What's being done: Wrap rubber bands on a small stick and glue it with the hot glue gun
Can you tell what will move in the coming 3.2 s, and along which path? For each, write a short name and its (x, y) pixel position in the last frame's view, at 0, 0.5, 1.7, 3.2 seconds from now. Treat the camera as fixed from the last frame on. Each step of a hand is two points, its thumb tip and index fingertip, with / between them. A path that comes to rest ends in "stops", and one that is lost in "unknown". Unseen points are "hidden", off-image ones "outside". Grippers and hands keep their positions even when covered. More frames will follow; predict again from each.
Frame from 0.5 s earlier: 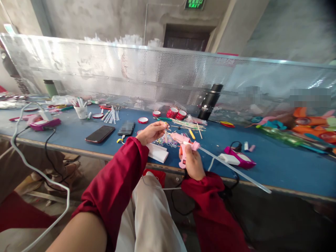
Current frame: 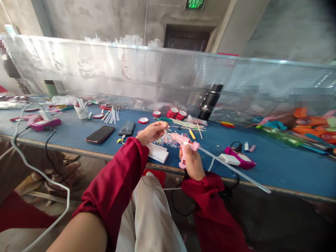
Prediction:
pink hot glue gun: (185, 145) (185, 145) (185, 145) (196, 149)
left hand: (167, 126)/(166, 126) (167, 125)/(165, 126) (168, 126)/(166, 127) (162, 119)/(161, 120)
right hand: (187, 144)/(182, 157) (188, 144)/(180, 155) (186, 143)/(182, 157) (193, 153)/(197, 156)

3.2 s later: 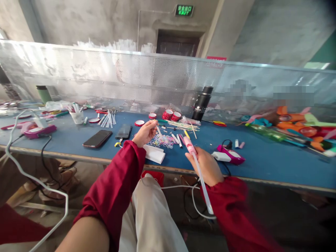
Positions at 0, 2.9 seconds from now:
small wooden stick with rubber bands: (159, 130) (191, 133)
left hand: (158, 121)/(156, 123) (142, 143)/(144, 135)
right hand: (188, 153)/(191, 155) (191, 127)/(191, 133)

